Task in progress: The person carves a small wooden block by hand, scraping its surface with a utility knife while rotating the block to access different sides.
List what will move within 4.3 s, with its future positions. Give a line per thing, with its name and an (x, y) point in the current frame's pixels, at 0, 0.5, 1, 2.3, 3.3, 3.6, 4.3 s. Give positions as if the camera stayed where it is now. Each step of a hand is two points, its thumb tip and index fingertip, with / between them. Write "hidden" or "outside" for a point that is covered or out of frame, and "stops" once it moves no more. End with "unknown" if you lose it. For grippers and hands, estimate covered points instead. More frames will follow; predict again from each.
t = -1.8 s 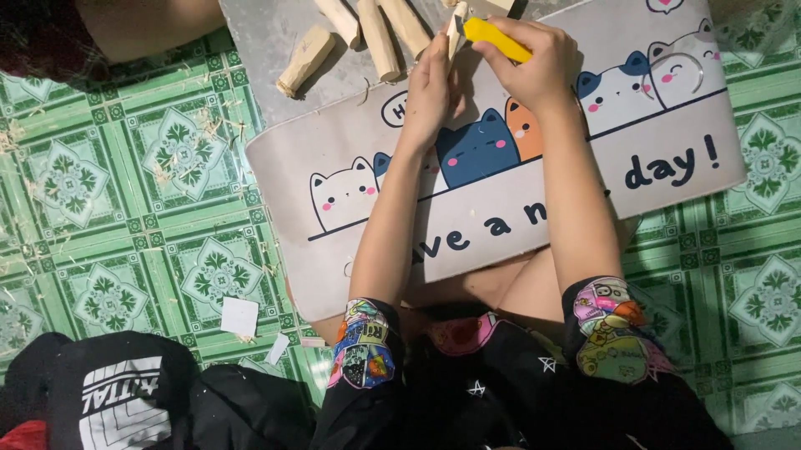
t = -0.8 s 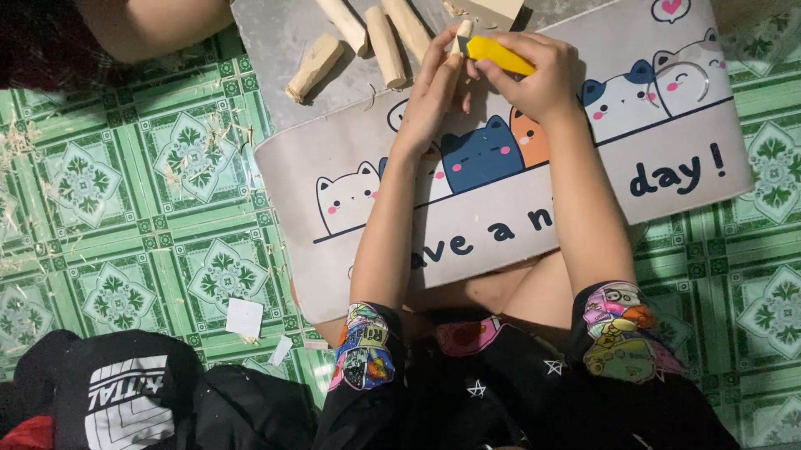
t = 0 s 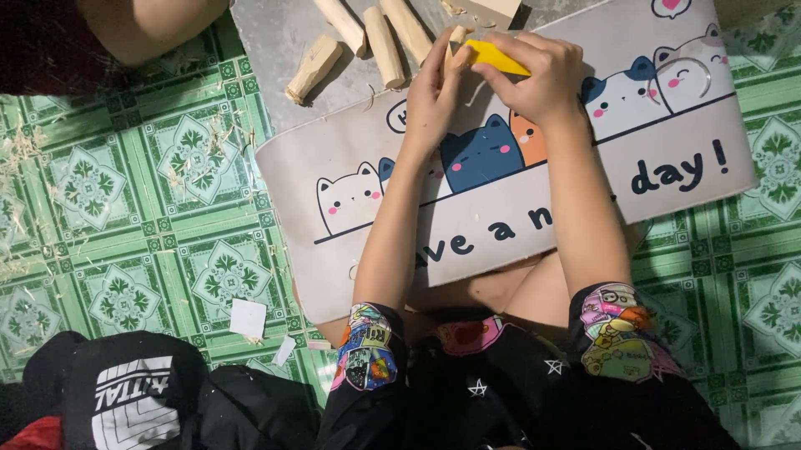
yellow utility knife: (494, 56) (491, 57) (493, 55) (476, 73) (560, 22) (477, 66) (503, 47)
thin whittled wooden stick: (453, 54) (453, 51) (453, 54) (441, 56) (432, 55) (431, 59) (466, 63)
left hand: (463, 62)/(454, 28) (470, 61)/(453, 23) (474, 63)/(455, 30) (402, 45)/(448, 24) (425, 46)/(441, 18) (406, 49)/(416, 17) (446, 53)/(477, 35)
right hand: (474, 60)/(486, 36) (476, 62)/(484, 34) (478, 60)/(488, 36) (460, 78)/(468, 56) (528, 26)/(539, 8) (442, 100)/(453, 73) (483, 61)/(478, 35)

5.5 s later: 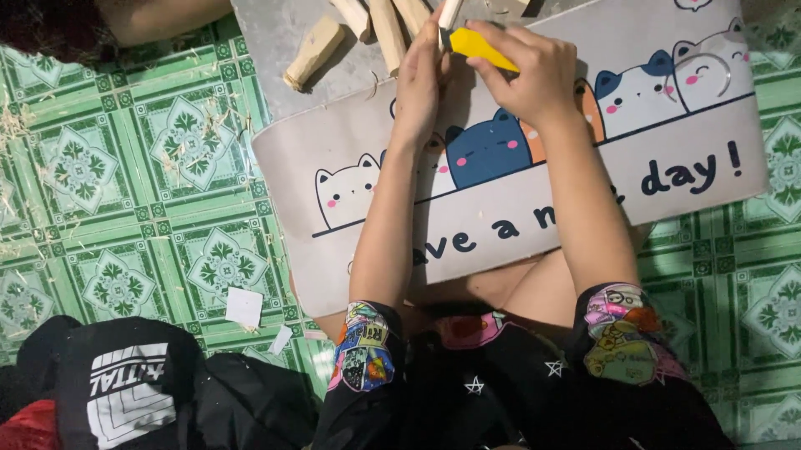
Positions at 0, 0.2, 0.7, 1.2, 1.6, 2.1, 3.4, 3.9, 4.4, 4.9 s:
yellow utility knife: (481, 49) (513, 15) (482, 56) (483, 49) (494, 33) (476, 57) (485, 50) (546, 5) (487, 51) outside
thin whittled wooden stick: (447, 24) (460, 21) (442, 28) (450, 24) (454, 24) (447, 24) (452, 23) (451, 25) (454, 25) (465, 34)
left hand: (428, 38)/(447, 10) (437, 43)/(453, 18) (418, 36)/(441, 8) (426, 35)/(449, 5) (430, 36)/(451, 8) (419, 32)/(446, 7) (424, 29)/(455, 3) (424, 30)/(455, 4) (427, 29)/(461, 5) (436, 32)/(472, 10)
right hand: (470, 54)/(472, 21) (511, 22)/outside (472, 61)/(467, 30) (469, 54)/(472, 24) (478, 35)/(486, 3) (470, 63)/(470, 36) (473, 55)/(473, 27) (532, 5)/outside (474, 55)/(477, 30) outside

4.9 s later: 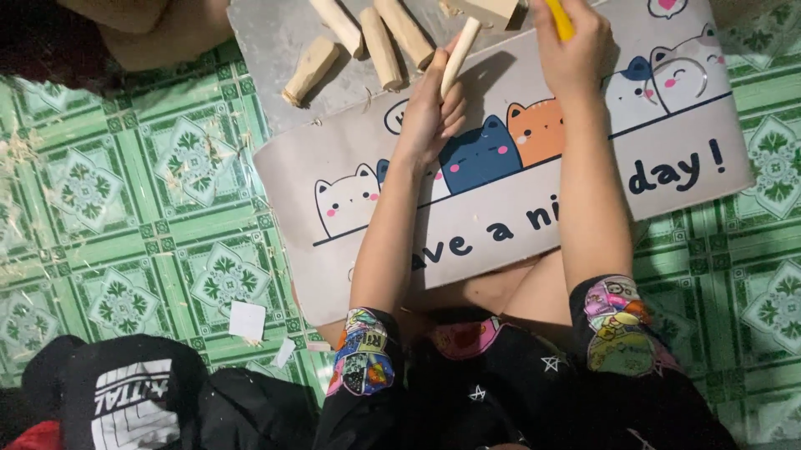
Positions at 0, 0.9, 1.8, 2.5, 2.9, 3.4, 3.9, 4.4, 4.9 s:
yellow utility knife: (558, 15) (514, 11) (465, 74) (484, 56) (557, 0) (475, 69) (479, 58) (480, 49) (504, 36)
thin whittled wooden stick: (458, 55) (446, 53) (437, 35) (447, 40) (461, 52) (446, 35) (446, 39) (444, 42) (444, 51)
left hand: (430, 55)/(464, 33) (423, 62)/(447, 56) (411, 49)/(441, 37) (420, 54)/(451, 44) (431, 60)/(462, 48) (420, 53)/(448, 33) (426, 56)/(446, 33) stops
right hand: (537, 3)/(547, 1) (518, 31)/(494, 21) (456, 84)/(457, 58) (473, 61)/(476, 33) outside (464, 74)/(466, 48) (470, 61)/(472, 36) (468, 52)/(473, 29) (491, 42)/(500, 18)

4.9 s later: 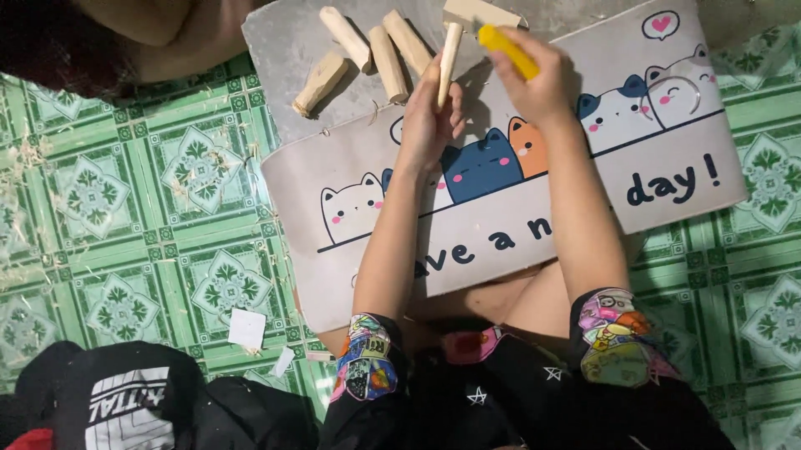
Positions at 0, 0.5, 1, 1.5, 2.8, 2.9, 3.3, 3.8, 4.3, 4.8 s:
yellow utility knife: (506, 49) (485, 77) (484, 75) (506, 50) (517, 58) (515, 60) (595, 18) (550, 39) (504, 60) (527, 46)
thin whittled wooden stick: (447, 63) (450, 63) (449, 64) (456, 69) (508, 21) (507, 24) (497, 42) (486, 62) (475, 81) (477, 77)
left hand: (427, 72)/(446, 47) (433, 68)/(446, 44) (435, 73)/(448, 48) (442, 77)/(463, 65) (442, 77)/(475, 67) (437, 73)/(477, 72) (436, 73)/(460, 59) (439, 71)/(454, 51) (462, 78)/(460, 56) (466, 104)/(461, 74)
right hand: (493, 54)/(502, 31) (471, 81)/(476, 58) (465, 78)/(479, 56) (496, 56)/(512, 47) (498, 52)/(512, 34) (495, 59)/(511, 41) (574, 14)/outside unknown

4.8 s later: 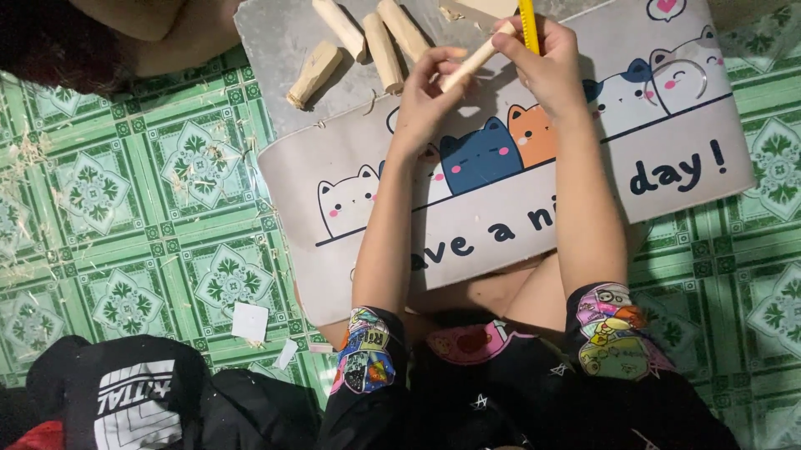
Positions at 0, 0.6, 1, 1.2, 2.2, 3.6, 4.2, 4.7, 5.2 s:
yellow utility knife: (528, 24) (485, 59) (486, 58) (488, 56) (489, 63) (489, 67) (481, 67) stops
thin whittled wooden stick: (477, 58) (449, 45) (448, 45) (449, 45) (455, 46) (448, 71) (444, 62) stops
left hand: (466, 86)/(460, 54) (430, 54)/(446, 23) (431, 55)/(443, 26) (433, 57)/(445, 29) (441, 59)/(454, 34) (439, 72)/(457, 46) (463, 69)/(450, 32) (460, 63)/(445, 28) (460, 61)/(446, 25)
right hand: (496, 43)/(497, 30) (468, 64)/(478, 38) (470, 62)/(482, 38) (472, 60)/(481, 35) (472, 65)/(485, 43) (473, 72)/(483, 48) (474, 71)/(471, 43) stops

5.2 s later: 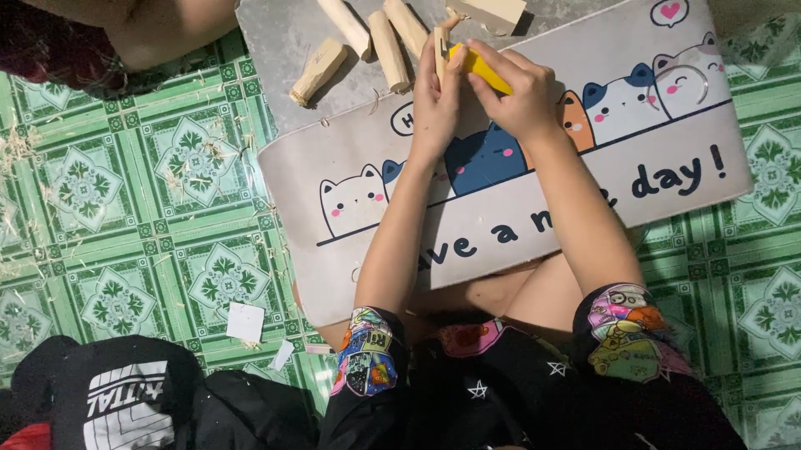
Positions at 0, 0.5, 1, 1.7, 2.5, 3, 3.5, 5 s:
left hand: (460, 60)/(447, 24) (463, 75)/(452, 35) (461, 77)/(457, 44) (460, 73)/(451, 39) (460, 61)/(446, 30) (459, 59)/(444, 28) (461, 59)/(448, 24) (466, 66)/(458, 38)

